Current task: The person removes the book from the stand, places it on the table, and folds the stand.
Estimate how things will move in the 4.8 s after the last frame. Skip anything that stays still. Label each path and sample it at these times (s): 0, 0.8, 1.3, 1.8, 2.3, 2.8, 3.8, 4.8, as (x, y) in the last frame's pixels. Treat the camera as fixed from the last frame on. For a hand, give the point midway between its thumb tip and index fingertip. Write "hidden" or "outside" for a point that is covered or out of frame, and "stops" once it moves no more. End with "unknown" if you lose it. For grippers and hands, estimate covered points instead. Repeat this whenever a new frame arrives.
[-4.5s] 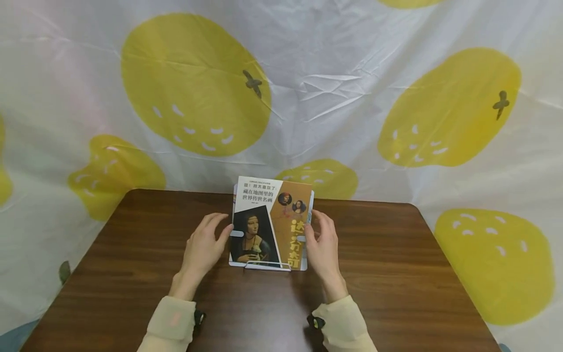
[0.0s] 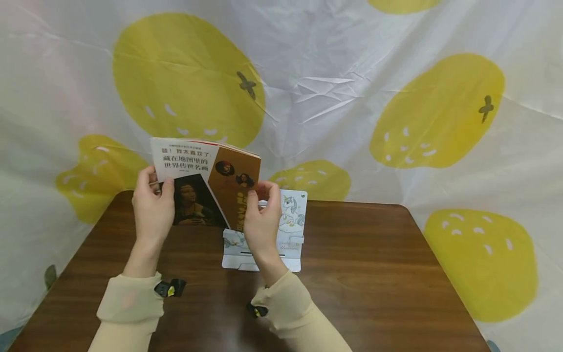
art book with portrait cover: (208, 186) (157, 216) (146, 233) (147, 241) (150, 242) (156, 248) (160, 257) (158, 256)
left hand: (175, 172) (129, 199) (122, 215) (126, 219) (130, 217) (138, 224) unknown
right hand: (257, 187) (211, 213) (196, 227) (194, 230) (198, 225) (203, 232) (202, 240) (244, 261)

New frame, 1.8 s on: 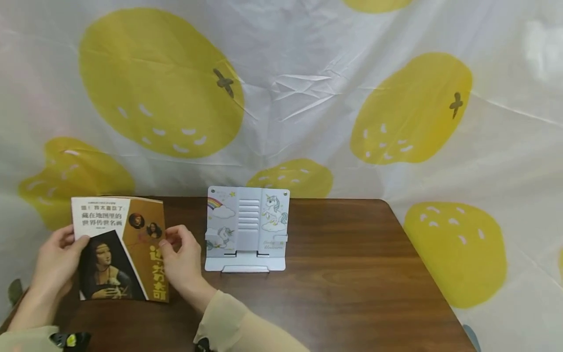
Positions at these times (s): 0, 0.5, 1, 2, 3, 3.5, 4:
art book with portrait cover: (121, 248) (126, 249) (133, 256) (137, 265) stops
left hand: (98, 226) (103, 225) (112, 231) unknown
right hand: (174, 234) (178, 229) (184, 236) (182, 244) (227, 263) (260, 242) (282, 203)

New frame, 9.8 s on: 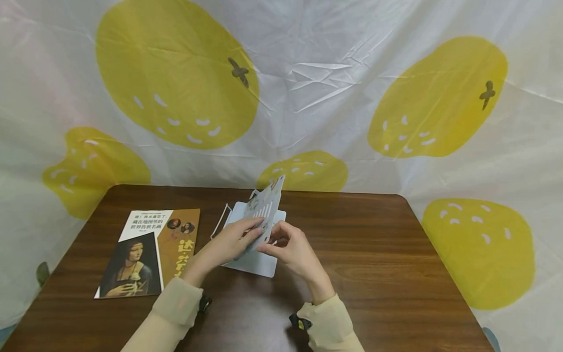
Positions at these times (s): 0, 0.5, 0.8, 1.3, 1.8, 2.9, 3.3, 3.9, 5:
white folding book stand with unicorn print: (259, 225) (261, 225) (260, 224) (258, 224) (251, 225) (248, 229) (248, 229) (252, 226) (257, 223)
left hand: (267, 221) (264, 237) (260, 241) (259, 243) (249, 237) (240, 234) (241, 235) (250, 238) (257, 242)
right hand: (269, 240) (277, 234) (278, 227) (269, 225) (270, 224) (260, 235) (262, 238) (279, 215) (279, 199)

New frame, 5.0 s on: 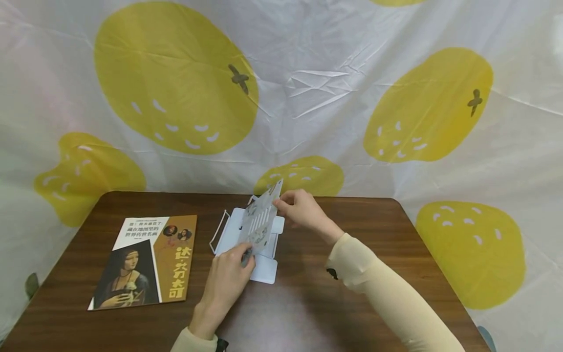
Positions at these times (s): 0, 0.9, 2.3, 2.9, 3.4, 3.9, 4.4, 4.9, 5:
white folding book stand with unicorn print: (257, 228) (262, 231) (264, 236) (265, 239) (263, 242) stops
left hand: (257, 247) (264, 252) (272, 262) (264, 260) (243, 244) (228, 231) (224, 230) stops
right hand: (279, 204) (288, 210) (300, 222) (302, 228) (302, 231) (302, 235) stops

